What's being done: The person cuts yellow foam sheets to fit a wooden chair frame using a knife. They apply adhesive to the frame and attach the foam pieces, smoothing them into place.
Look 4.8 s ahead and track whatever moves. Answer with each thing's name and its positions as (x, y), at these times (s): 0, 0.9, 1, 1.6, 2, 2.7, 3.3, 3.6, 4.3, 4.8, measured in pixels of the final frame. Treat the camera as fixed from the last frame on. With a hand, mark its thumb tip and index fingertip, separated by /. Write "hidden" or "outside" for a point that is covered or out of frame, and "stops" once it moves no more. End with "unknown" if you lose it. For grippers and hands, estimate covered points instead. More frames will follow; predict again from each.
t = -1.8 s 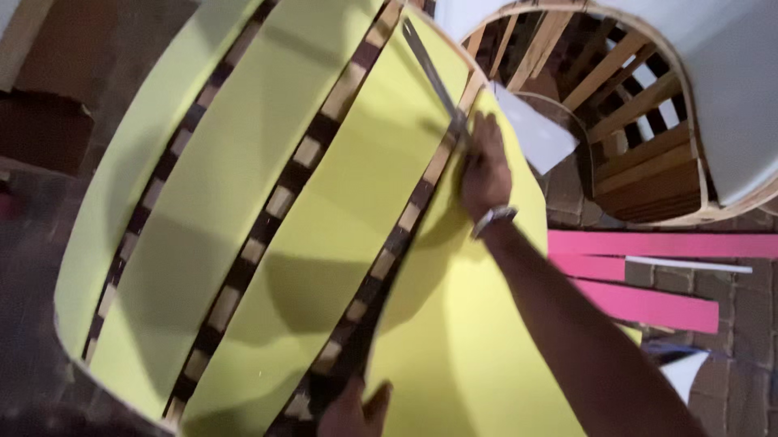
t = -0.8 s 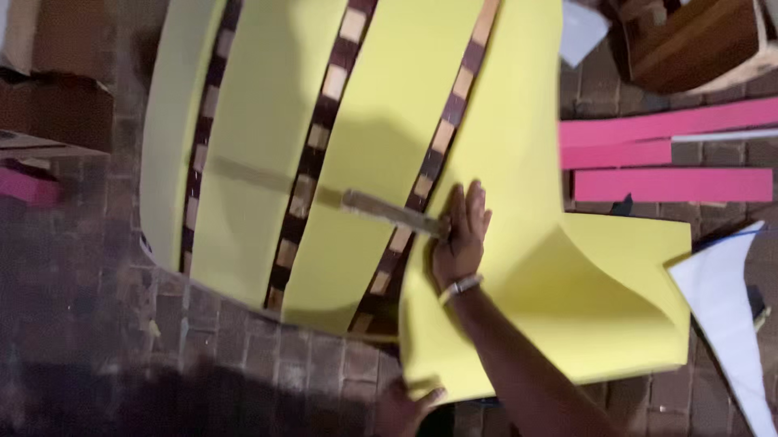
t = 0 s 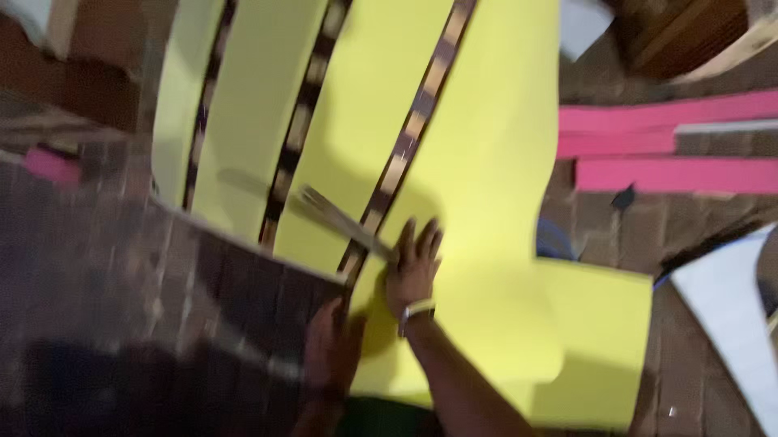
long knife blade: (350, 227) (499, 305) (489, 298) (544, 249) (546, 242) (536, 264) (388, 165) (279, 120) (191, 203) (175, 215)
large yellow foam sheet: (492, 249) (499, 283) (500, 281) (496, 282) (496, 296) (476, 272) (416, 187) (331, 164) (257, 201) (204, 229)
wooden chair frame with webbing and yellow padding: (340, 109) (340, 109) (340, 109) (374, 187) (347, 164) (320, 137) (291, 136) (243, 140) (237, 139) (273, 166)
left hand: (366, 320)/(348, 317) (527, 200)/(535, 144) (518, 214)/(528, 159) (283, 233)/(246, 186) (281, 239)/(246, 200) (185, 210)/(160, 173) (164, 158)/(143, 130) (176, 213)/(130, 182) (111, 185)/(88, 142) (101, 91)/(106, 37)
right hand: (396, 260)/(412, 224) (469, 344)/(478, 328) (464, 337)/(475, 320) (500, 288)/(503, 275) (511, 276)/(503, 278) (466, 288)/(468, 278) (369, 239)/(380, 220) (282, 204)/(289, 188) (188, 287)/(198, 228) (118, 254)/(148, 224)

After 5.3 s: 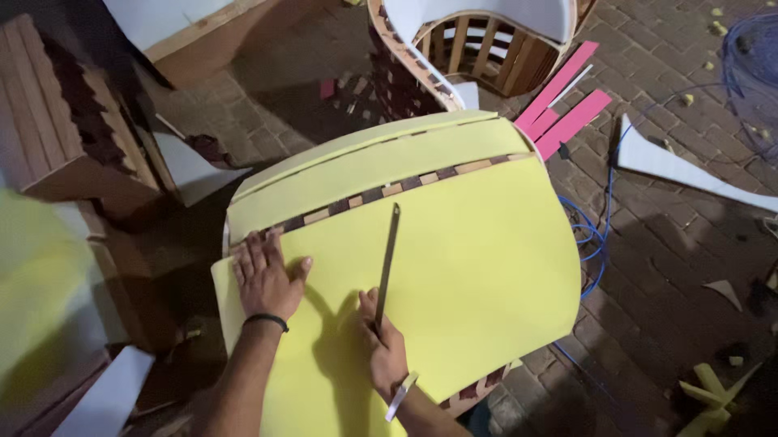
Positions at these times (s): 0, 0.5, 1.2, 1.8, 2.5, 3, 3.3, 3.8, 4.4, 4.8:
long knife blade: (387, 269) (416, 203) (400, 203) (254, 281) (262, 292) (320, 291) (324, 267) (313, 252) (372, 227) (421, 209)
large yellow foam sheet: (413, 291) (408, 271) (412, 263) (382, 269) (393, 266) (404, 260) (387, 272) (398, 266) (427, 266) (410, 271)
wooden chair frame with webbing and yellow padding: (395, 243) (397, 231) (384, 223) stops
left hand: (311, 261)/(273, 229) (338, 244)/(300, 218) (268, 258)/(258, 237) (252, 257)/(238, 251) (247, 255)/(235, 252) (222, 313)/(216, 303) (259, 307)/(214, 295) (290, 300)/(236, 296) (295, 299)/(232, 293) (349, 258)/(311, 231)
right hand: (368, 326)/(363, 295) (399, 276)/(391, 266) (405, 271)/(400, 265) (275, 330)/(275, 296) (284, 346)/(285, 310) (367, 338)/(358, 320) (375, 254)/(366, 256) (362, 228)/(343, 231) (422, 206)/(406, 206) (477, 190)/(458, 191)

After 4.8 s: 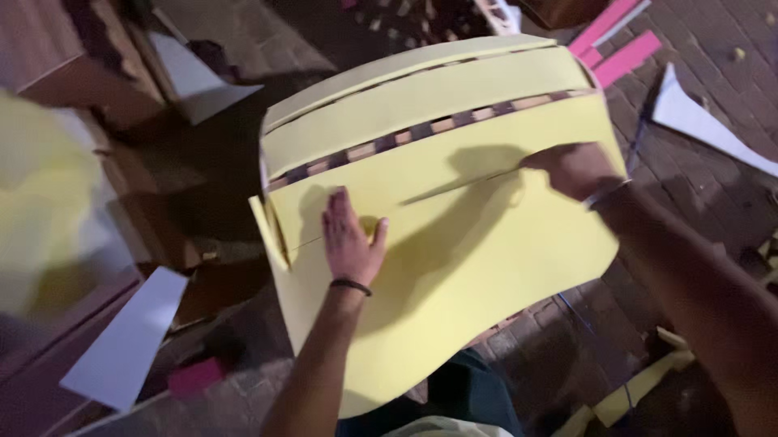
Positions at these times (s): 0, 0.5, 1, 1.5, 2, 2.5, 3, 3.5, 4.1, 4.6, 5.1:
long knife blade: (467, 183) (501, 188) (544, 181) (533, 205) (584, 267) (591, 231) (597, 199) (555, 117) hidden hidden outside
large yellow foam sheet: (444, 249) (415, 269) (381, 276) (383, 278) (364, 307) (417, 325) (409, 316) (414, 310) stops
yellow foam strip: hidden hidden hidden hidden (419, 193) (451, 172) (443, 192) (425, 192) (427, 193) (426, 198) (431, 165)
left hand: (384, 229)/(345, 194) (398, 222)/(368, 182) (401, 216)/(378, 173) (489, 215)/(490, 179) (502, 209)/(501, 164) (432, 293)/(407, 277) (401, 212)/(379, 177) (402, 212)/(378, 173) (393, 210)/(372, 176) (384, 201)/(371, 174) (358, 188)/(359, 169)
right hand: (537, 171)/(514, 169) (575, 173)/(555, 168) (615, 189)/(602, 172) (590, 226)/(591, 228) (558, 287)/(563, 287) (620, 324)/(613, 312) (595, 241)/(603, 233) (567, 166)/(585, 167) (579, 142)/(589, 139) (574, 143)/(578, 133) (672, 49)/(671, 44)

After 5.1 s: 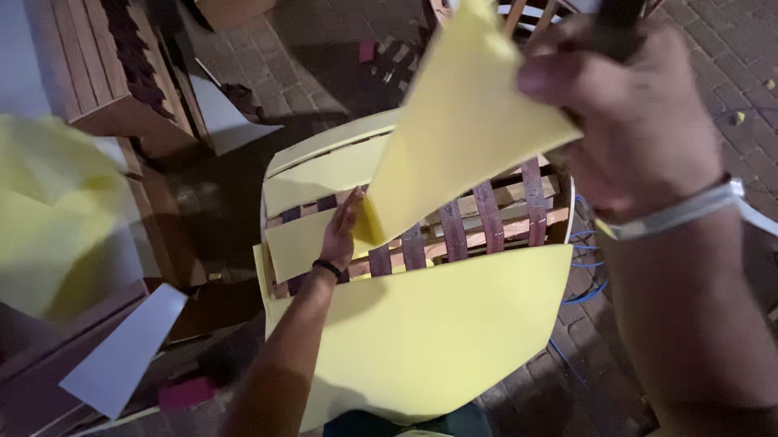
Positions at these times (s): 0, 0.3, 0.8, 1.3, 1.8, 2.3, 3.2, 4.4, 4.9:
long knife blade: (620, 18) (735, 72) (679, 113) (642, 140) (615, 160) (578, 175) (565, 166) hidden hidden
large yellow foam sheet: (419, 334) (419, 334) (419, 334) (419, 334) (419, 334) (419, 334) (419, 334) (411, 314) (442, 315)
yellow foam strip: (407, 182) (459, 200) (425, 220) (411, 226) (411, 210) (413, 199) (404, 200) (424, 187) (443, 185)
left hand: (353, 207)/(357, 191) (388, 230)/(378, 204) (431, 229)/(427, 193) (474, 220)/(474, 183) (554, 192)/(561, 167) (560, 179)/(570, 157) (558, 182)/(565, 157) (406, 203)/(390, 169) (320, 223)/(293, 198)
right hand: (552, 77)/(557, 73) (643, 144)/(646, 144) (587, 206)/(588, 205) (577, 196)/(579, 195) (590, 202)/(587, 200) (572, 216)/(575, 203) (567, 200)/(578, 198) (554, 247)/(558, 252) (570, 245)/(570, 255)

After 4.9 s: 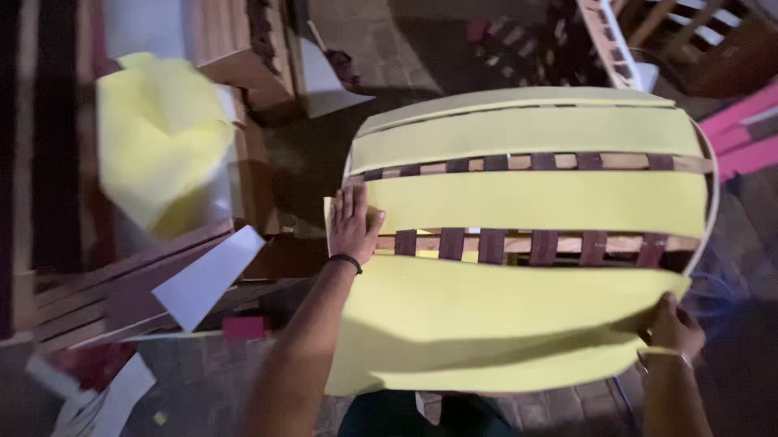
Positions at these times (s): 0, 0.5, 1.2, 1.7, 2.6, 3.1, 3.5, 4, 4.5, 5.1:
long knife blade: hidden hidden hidden hidden outside (677, 295) (546, 332) outside hidden hidden
large yellow foam sheet: (486, 325) (491, 327) (482, 314) (512, 331) (543, 222) (540, 180) (453, 220) (392, 316) outside hidden
yellow foam strip: (523, 200) (523, 200) (518, 185) (592, 217) (657, 112) (667, 85) (625, 104) stops
wooden chair frame with webbing and yellow padding: (523, 231) (523, 230) (515, 221) (567, 254) (557, 228) (533, 201) (554, 118) stops
left hand: (381, 213)/(358, 182) (346, 261)/(337, 253) (332, 260)/(355, 267) (356, 220)/(379, 234) (425, 121)/(408, 108) (406, 121)/(403, 118) (362, 186)/(352, 186) (319, 298)/(327, 275) outside unknown
right hand: (666, 296)/(661, 306) (701, 338)/(687, 338) (678, 312)/(642, 309) (671, 356)/(654, 348) (716, 338)/(693, 328) (639, 297)/(650, 297) (520, 328)/(528, 328) outside outside unknown

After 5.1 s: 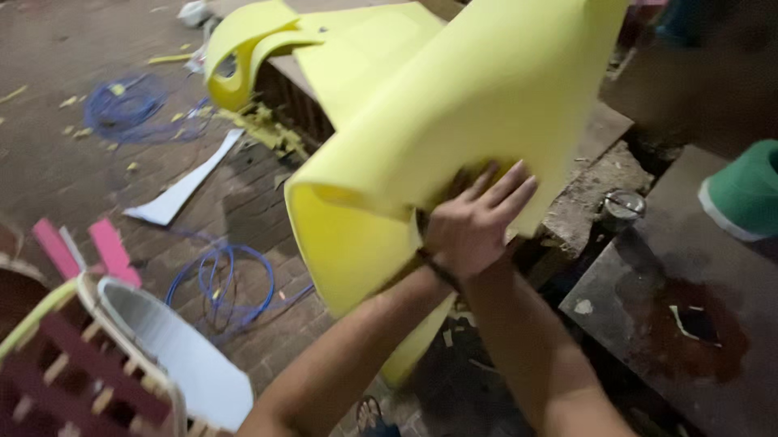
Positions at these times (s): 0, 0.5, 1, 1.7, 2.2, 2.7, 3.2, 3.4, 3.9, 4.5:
long knife blade: hidden (530, 122) (503, 143) hidden hidden hidden hidden hidden hidden hidden
large yellow foam sheet: (444, 158) (445, 164) (418, 164) (428, 163) (431, 188) stops
yellow foam strip: (36, 316) (36, 316) (36, 316) (36, 316) (36, 316) (36, 316) (36, 316) (36, 316) (36, 316) (135, 256)
wooden chair frame with webbing and yellow padding: (91, 370) (91, 370) (91, 370) (91, 370) (91, 370) (91, 370) (91, 370) (91, 370) (91, 370) (203, 302)
metal glue spray gun: (621, 210) (621, 210) (621, 210) (598, 206) (502, 166) (292, 238) (236, 201) (231, 205) (231, 210) (228, 219)
blue air hose: (221, 289) (221, 289) (221, 289) (221, 289) (221, 289) (287, 412) (369, 320) (356, 307) (344, 319) (339, 327)
left hand: (508, 226)/(533, 181) (461, 102)/(474, 81) (452, 193)/(449, 161) (447, 208)/(440, 211) (466, 289)/(467, 271) (355, 314)/(344, 320) (334, 332)/(320, 321) (297, 359)/(285, 358) (239, 373)/(236, 374) (215, 383)/(218, 381)
right hand: (446, 153)/(465, 135) (491, 131)/(493, 129) (491, 175)/(497, 166) (577, 220)/(617, 202) (496, 194)/(523, 142) (323, 305)/(310, 242) (270, 248)/(256, 239) (266, 245)/(258, 237) (265, 252)/(260, 242) (265, 267)/(257, 251)

